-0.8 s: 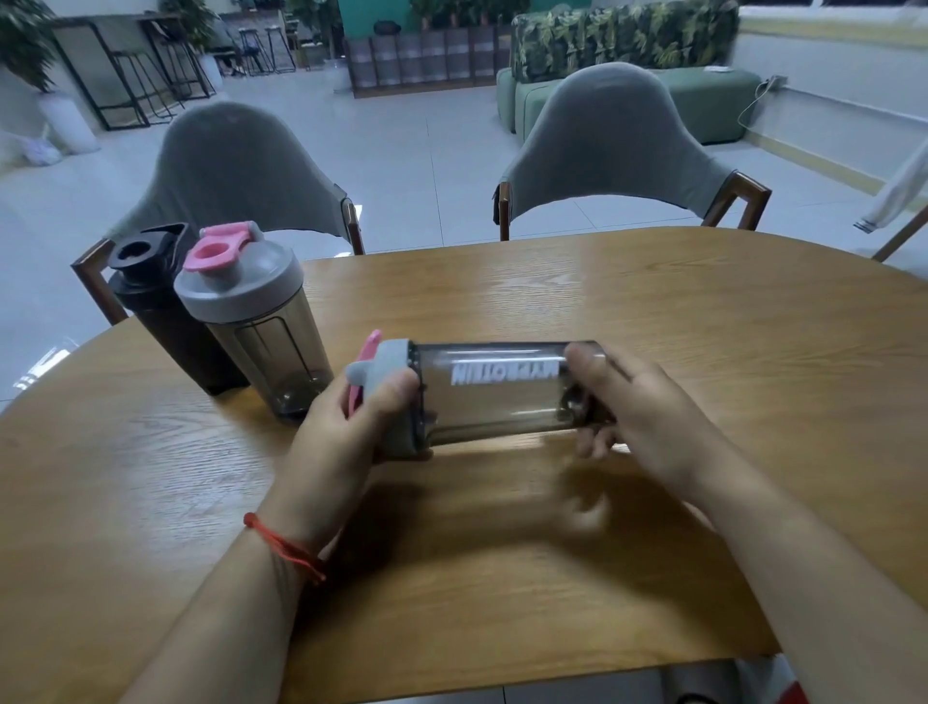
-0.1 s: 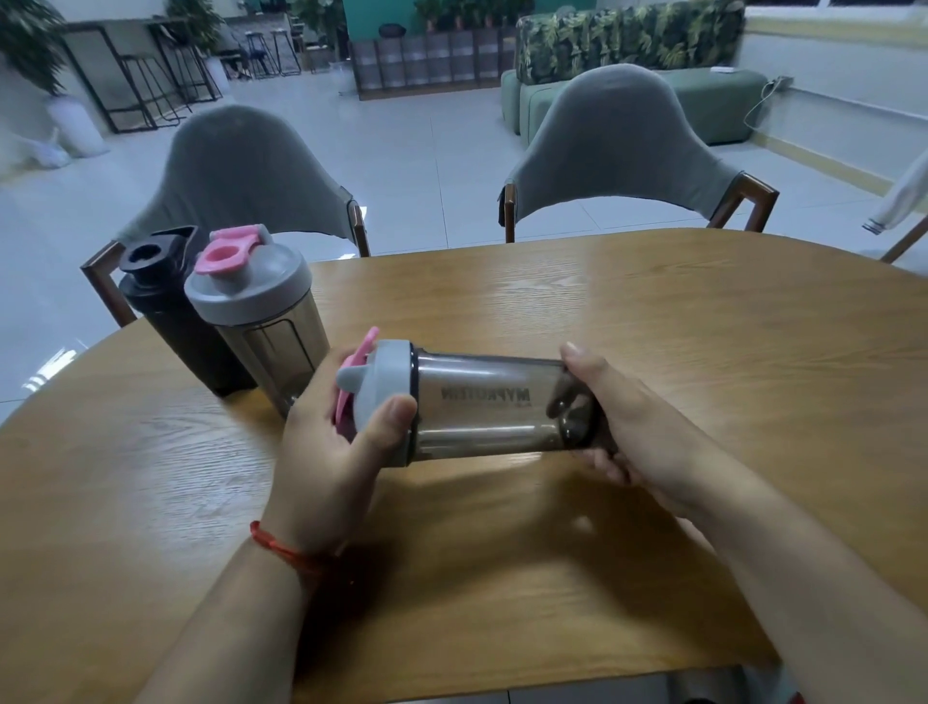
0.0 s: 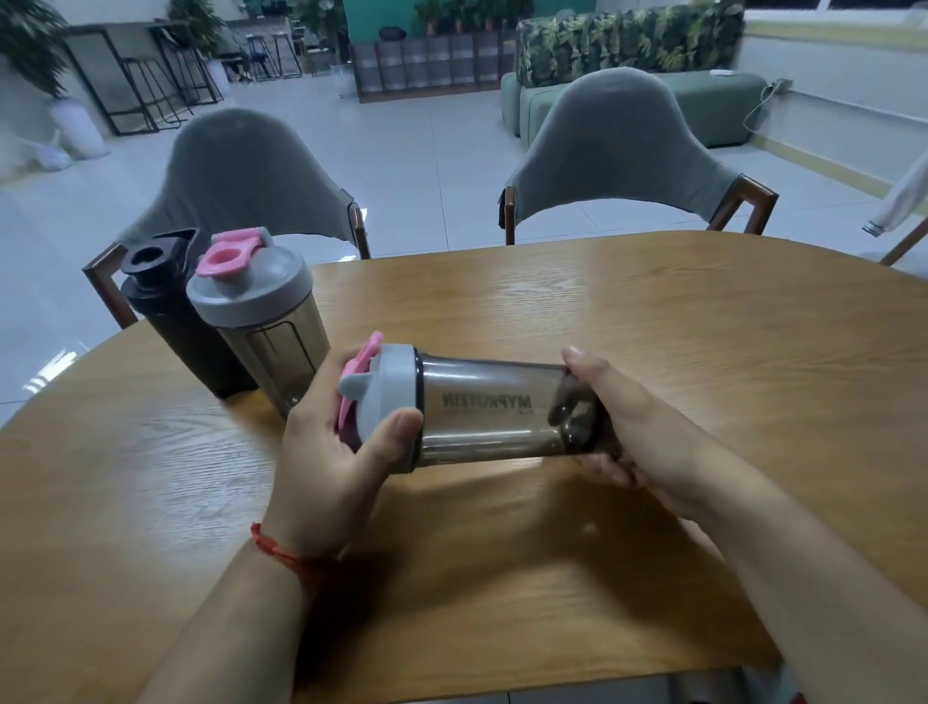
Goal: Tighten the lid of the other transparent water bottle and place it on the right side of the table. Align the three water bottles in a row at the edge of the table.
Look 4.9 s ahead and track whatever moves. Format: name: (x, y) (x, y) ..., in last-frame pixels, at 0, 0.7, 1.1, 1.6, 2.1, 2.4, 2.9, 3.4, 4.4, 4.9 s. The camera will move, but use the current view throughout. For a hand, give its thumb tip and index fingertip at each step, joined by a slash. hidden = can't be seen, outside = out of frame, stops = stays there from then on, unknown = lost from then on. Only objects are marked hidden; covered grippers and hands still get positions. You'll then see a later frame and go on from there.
transparent shaker bottle with gray and pink lid: (470, 408) (474, 403) (467, 376) (423, 351) (392, 319) (382, 336) stops
black shaker bottle: (190, 321) (190, 321) (190, 321) (190, 321) (190, 321) (190, 321) (187, 318) (137, 265) stops
left hand: (411, 403)/(396, 351) (408, 392)/(407, 347) (390, 354)/(420, 338) (309, 388)/(322, 338) (182, 377)/(191, 369) (141, 379)/(153, 377) (84, 385)/(87, 380) (82, 396)/(71, 390) (111, 385)/(101, 376) (140, 382)/(130, 370)
right hand: (571, 346)/(539, 417) (569, 347)/(542, 376) (508, 425)/(529, 326) (391, 412)/(435, 360) (355, 371)/(422, 295) (277, 246)/(310, 170) (130, 320)/(133, 228) (103, 266)/(79, 189) (86, 233)/(123, 212) (210, 327)/(200, 230)

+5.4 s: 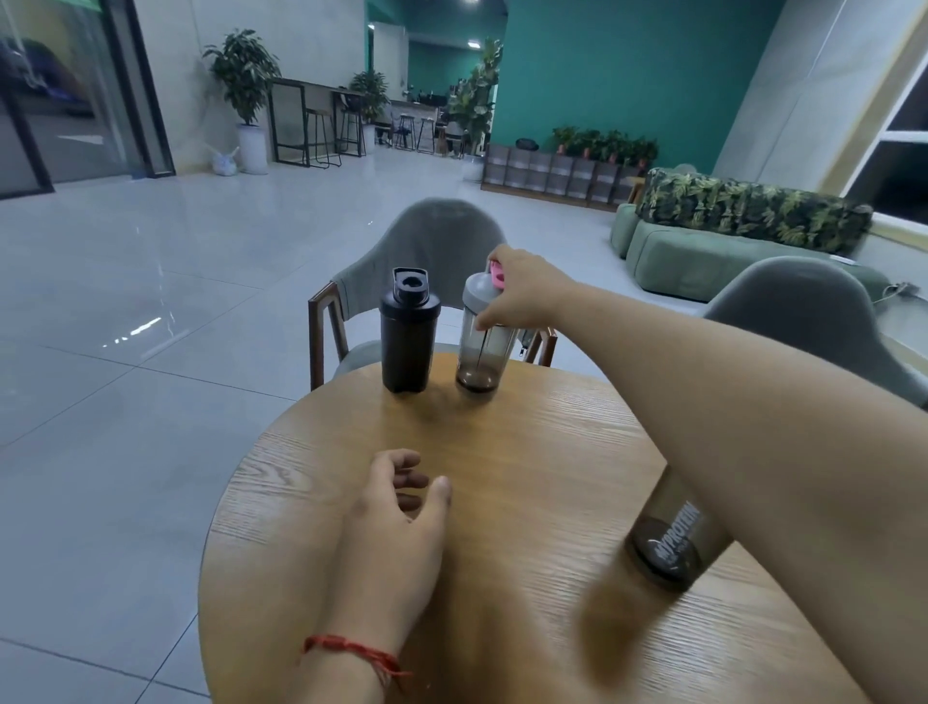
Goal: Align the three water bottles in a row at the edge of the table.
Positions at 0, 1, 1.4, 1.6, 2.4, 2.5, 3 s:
transparent shaker bottle with gray and pink lid: (689, 520) (689, 520) (689, 520) (689, 520) (557, 346) (541, 335) (529, 336)
transparent shaker bottle with gray and pink lid: (487, 329) (467, 330) stops
left hand: (436, 472)/(420, 454) (443, 466)/(425, 445) (524, 479)/(503, 451) (567, 494)/(544, 462) (483, 467)/(467, 445) (474, 465)/(458, 446) (477, 471)/(461, 451)
right hand: (476, 327)/(490, 270) (471, 323)/(482, 237) (601, 353)/(594, 280) (684, 392)/(672, 328) (555, 340)/(569, 279) (539, 329)/(552, 276) (523, 325)/(538, 273)

